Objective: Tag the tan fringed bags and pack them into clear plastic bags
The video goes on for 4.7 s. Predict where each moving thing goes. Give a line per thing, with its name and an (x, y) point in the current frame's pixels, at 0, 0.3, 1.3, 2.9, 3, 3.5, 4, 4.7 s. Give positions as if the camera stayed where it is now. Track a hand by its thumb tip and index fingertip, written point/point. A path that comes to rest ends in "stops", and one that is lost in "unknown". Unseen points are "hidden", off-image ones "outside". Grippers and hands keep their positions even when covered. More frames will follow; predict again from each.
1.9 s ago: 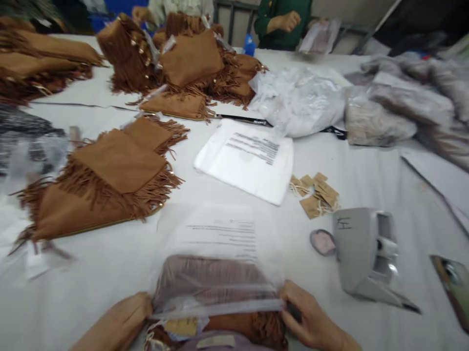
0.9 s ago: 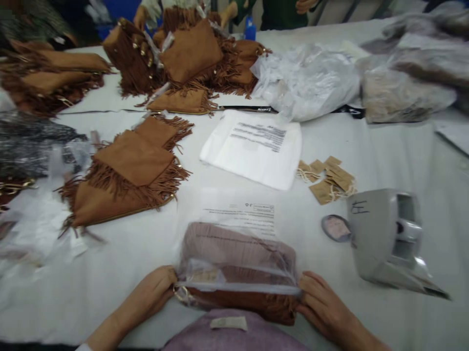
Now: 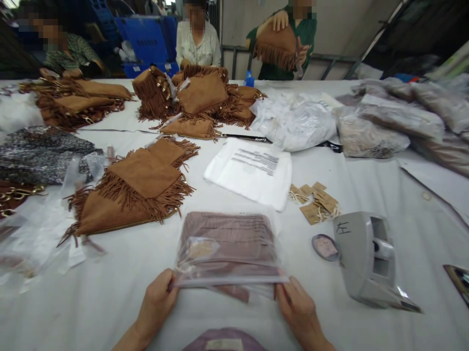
tan fringed bag: (227, 249) (231, 263) (217, 246) (214, 251) (212, 250) (209, 264) (213, 252) (214, 253)
clear plastic bag with printed text: (229, 249) (231, 265) (220, 269) (214, 284) (216, 281) (216, 291) (220, 290) (225, 310)
left hand: (175, 279)/(173, 287) (176, 309)/(173, 310) (162, 302)/(160, 298) (185, 304)/(183, 275) (216, 319)/(223, 287) (262, 311)/(271, 289) (282, 304)/(288, 281) unknown
right hand: (278, 285)/(270, 272) (285, 317)/(275, 307) (271, 345)/(252, 336) (212, 287)/(208, 268) (237, 302)/(242, 283) (293, 318)/(292, 295) outside outside

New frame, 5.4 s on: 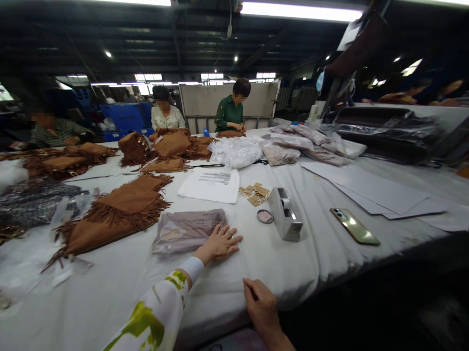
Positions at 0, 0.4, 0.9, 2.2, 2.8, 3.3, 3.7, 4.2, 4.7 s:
tan fringed bag: (191, 231) (192, 229) (192, 229) (182, 263) (184, 264) stops
clear plastic bag with printed text: (194, 253) (191, 249) (194, 248) (190, 291) (188, 274) (190, 276) stops
left hand: (239, 246)/(243, 236) (234, 297)/(233, 268) (133, 289)/(148, 263) (134, 339)/(154, 319) (131, 288)/(138, 292) (134, 285)/(134, 293) (136, 278)/(133, 288) (224, 306)/(223, 273) (223, 305)/(223, 276)
right hand: (247, 283)/(241, 282) (245, 264)/(251, 250) (240, 259)/(240, 245) (242, 299)/(223, 293) (235, 254)/(239, 268) (233, 265)/(237, 274) (233, 261)/(238, 268) (241, 264)/(240, 256) unknown

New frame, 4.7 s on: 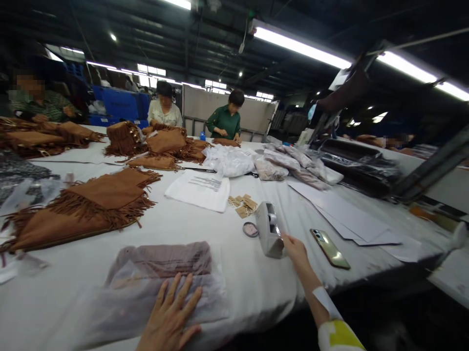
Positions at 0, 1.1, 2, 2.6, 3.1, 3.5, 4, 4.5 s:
strip of clear tape: hidden hidden hidden hidden (276, 230) (278, 232) (281, 259) (128, 276)
left hand: (197, 321)/(202, 289) (194, 317)/(199, 287) (194, 320)/(199, 286) (169, 308)/(173, 279) (111, 306)/(115, 283) unknown

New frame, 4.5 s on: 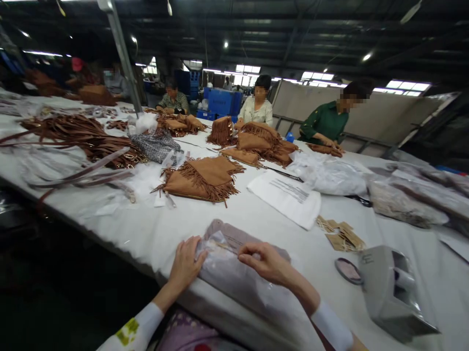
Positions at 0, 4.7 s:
tan fringed bag: (211, 173) (293, 215)
left hand: (204, 251)/(201, 238) (251, 197)/(258, 196)
right hand: (241, 255)/(240, 262) (333, 239)/(317, 224)

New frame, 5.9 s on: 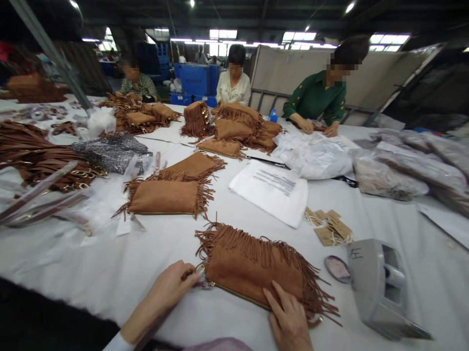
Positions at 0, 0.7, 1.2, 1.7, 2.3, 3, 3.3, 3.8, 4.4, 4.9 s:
brown paper hang tag with string: hidden hidden (327, 238) (327, 259) (291, 329) (235, 290) (229, 277) (226, 277) (225, 291) (224, 304)
left hand: (197, 274)/(194, 278) (195, 260)/(196, 261) unknown
right hand: (276, 307)/(263, 288) (307, 285)/(300, 274) (334, 236)/(332, 241) (322, 242)/(317, 246) (260, 284)/(259, 289) (220, 278)/(218, 283) (218, 269)/(217, 272) (219, 268)/(216, 271) (209, 270)/(205, 273) (209, 265)/(204, 264)

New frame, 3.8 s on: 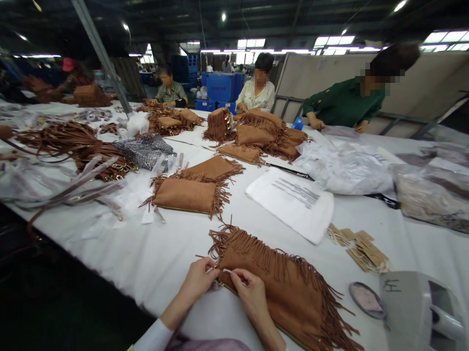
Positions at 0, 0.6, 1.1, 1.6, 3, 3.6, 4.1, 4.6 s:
brown paper hang tag with string: (238, 283) (236, 297) (234, 310) (231, 294) (220, 285) (219, 273) (191, 244) (191, 252)
left hand: (216, 270)/(216, 270) (219, 266)/(216, 271) (211, 253)/(210, 259) (216, 251)/(216, 251) (203, 247)/(203, 250) (218, 261)/(218, 256) (188, 233)/(188, 231) (210, 276)/(204, 276)
right hand: (232, 272)/(228, 275) (222, 272)/(218, 274) (222, 267)/(217, 265) (219, 255)/(217, 263) (229, 284)/(217, 279) (218, 261)/(211, 265) (248, 288)/(246, 277) outside

